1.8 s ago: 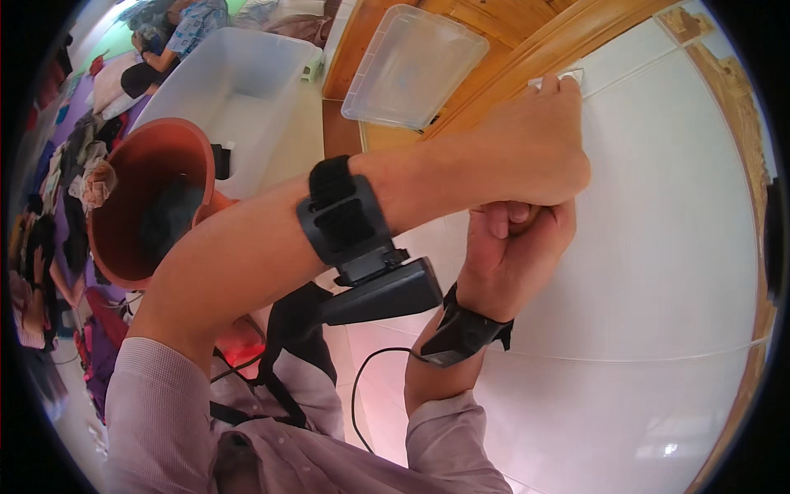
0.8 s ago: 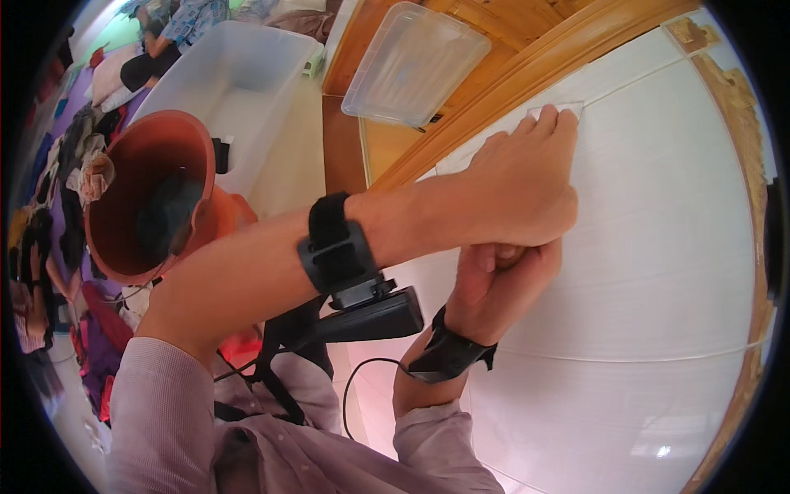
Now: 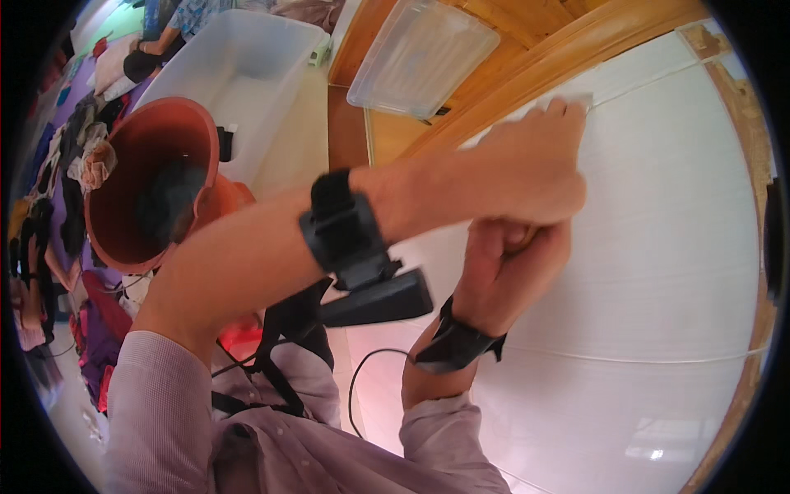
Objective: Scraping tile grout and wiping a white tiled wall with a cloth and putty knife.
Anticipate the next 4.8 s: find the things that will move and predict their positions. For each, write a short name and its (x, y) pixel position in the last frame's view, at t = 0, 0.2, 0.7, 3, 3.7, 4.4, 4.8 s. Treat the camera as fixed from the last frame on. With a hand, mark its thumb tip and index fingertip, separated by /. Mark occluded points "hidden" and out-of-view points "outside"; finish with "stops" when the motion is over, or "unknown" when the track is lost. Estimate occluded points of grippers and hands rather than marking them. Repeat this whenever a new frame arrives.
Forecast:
wooden-handled putty knife: (542, 161) (552, 151) (526, 176) (504, 180) (512, 180) (529, 158) (531, 162)
left hand: (560, 169)/(563, 124) (566, 168)/(568, 123) (552, 178)/(559, 128) (519, 194)/(531, 144) (528, 189)/(542, 129) (544, 166)/(557, 136) (543, 170)/(558, 127)
right hand: (562, 189)/(546, 170) (562, 191)/(544, 174) (545, 198)/(528, 168) (519, 203)/(502, 174) (528, 203)/(513, 177) (540, 189)/(525, 160) (543, 189)/(524, 167)

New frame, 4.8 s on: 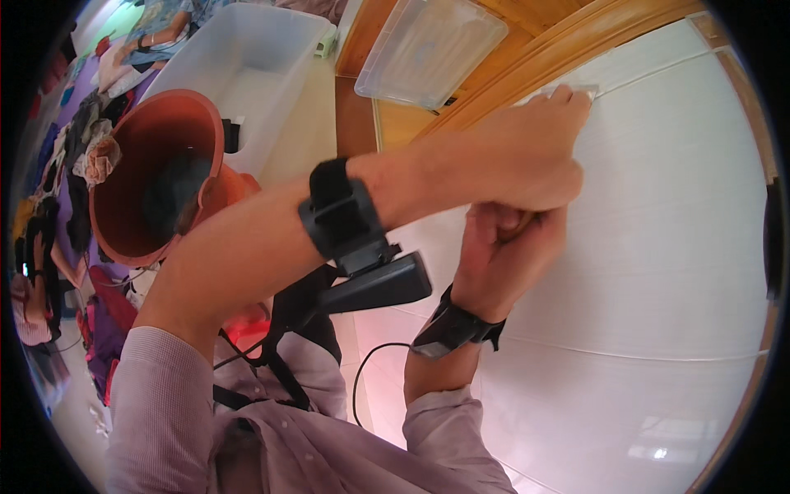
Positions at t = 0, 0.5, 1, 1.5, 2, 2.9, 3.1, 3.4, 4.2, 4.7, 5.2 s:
wooden-handled putty knife: (543, 148) (552, 145) (546, 151) (532, 160) (533, 145) (525, 157) (523, 152) (530, 151) (533, 154) (507, 147) (528, 155)
left hand: (555, 157)/(570, 114) (564, 156)/(577, 113) (567, 148)/(569, 121) (550, 159)/(559, 126) (547, 152)/(558, 110) (544, 163)/(551, 133) (537, 158)/(541, 134) (539, 169)/(547, 128) (551, 161)/(562, 126) (524, 152)/(533, 128) (546, 168)/(555, 121)
right hand: (556, 176)/(536, 153) (564, 172)/(548, 146) (564, 172)/(546, 157) (546, 180)/(530, 164) (547, 176)/(535, 164) (541, 177)/(523, 163) (536, 173)/(520, 159) (543, 172)/(530, 136) (552, 179)/(536, 165) (526, 170)/(508, 184) (539, 195)/(525, 165)

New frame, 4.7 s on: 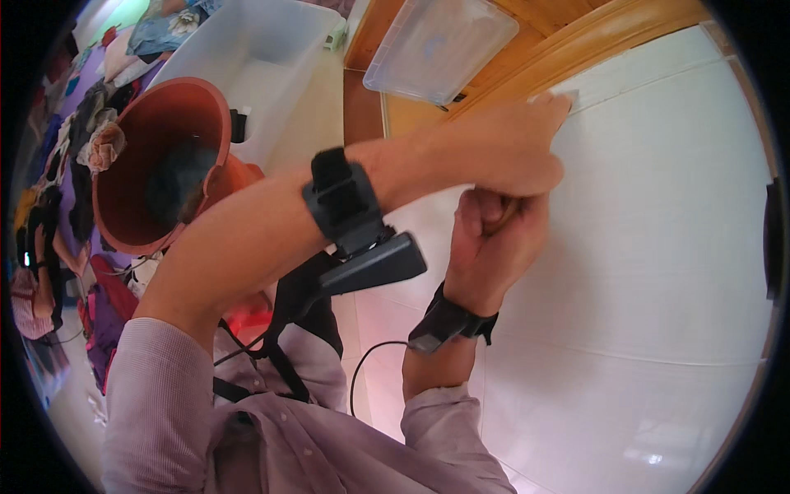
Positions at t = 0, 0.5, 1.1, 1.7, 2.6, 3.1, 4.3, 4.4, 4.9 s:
wooden-handled putty knife: (525, 146) (544, 154) (532, 159) (524, 154) (503, 173) (525, 172) stops
left hand: (541, 152)/(550, 128) (562, 169)/(572, 122) (548, 174)/(565, 124) (540, 165)/(555, 138) (525, 179)/(534, 141) (540, 187)/(551, 127) (549, 186)/(562, 131) (547, 180)/(562, 123) (548, 180)/(563, 131)
right hand: (544, 170)/(525, 183) (555, 195)/(542, 164) (542, 190)/(525, 160) (534, 176)/(520, 142) (516, 190)/(511, 159) (530, 206)/(526, 176) (544, 195)/(523, 177) (545, 184)/(526, 161) (544, 191)/(527, 168)

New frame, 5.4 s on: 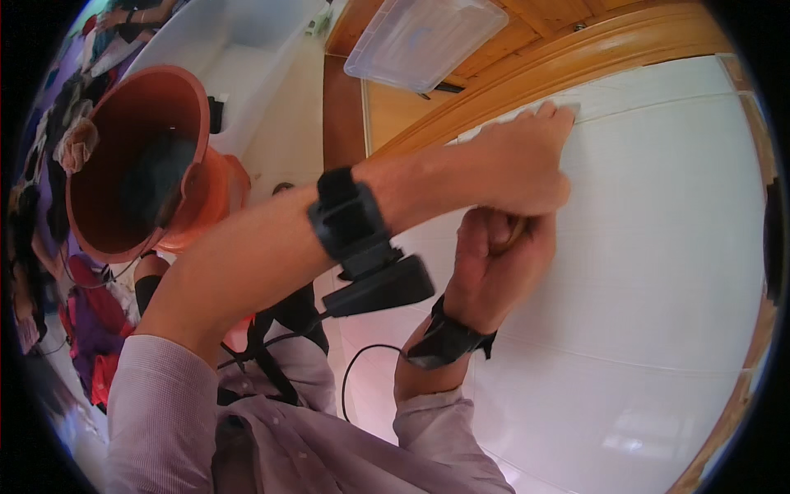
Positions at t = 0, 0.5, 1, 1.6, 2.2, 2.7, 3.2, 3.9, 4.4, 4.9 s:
wooden-handled putty knife: (532, 167) (533, 171) (536, 176) (522, 180) (546, 199) (608, 192) (519, 186) (527, 172) (522, 170) (515, 169)
left hand: (550, 183)/(558, 125) (549, 179)/(557, 126) (561, 180)/(570, 117) (539, 194)/(540, 127) (562, 215)/(561, 146) (627, 197)/(624, 128) (538, 188)/(530, 131) (552, 175)/(551, 109) (543, 178)/(548, 117) (538, 176)/(542, 120)
right hand: (540, 198)/(526, 197) (542, 195)/(525, 197) (547, 195)/(531, 201) (538, 202)/(521, 198) (563, 225)/(550, 233) (633, 224)/(615, 229) (532, 206)/(519, 216) (546, 206)/(530, 207) (536, 191)/(515, 192) (529, 201)/(513, 204)

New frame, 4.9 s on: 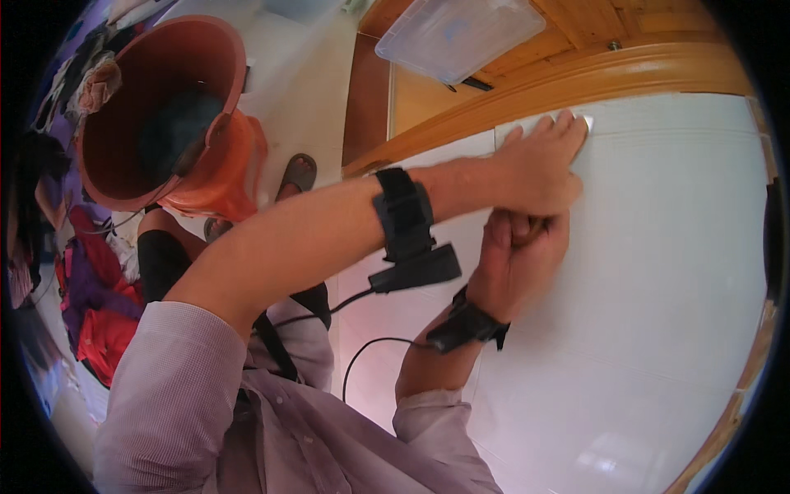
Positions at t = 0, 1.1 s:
wooden-handled putty knife: (548, 169) (528, 190)
left hand: (568, 179)/(576, 128) (545, 194)/(558, 138)
right hand: (559, 201)/(544, 201) (541, 211)/(525, 213)

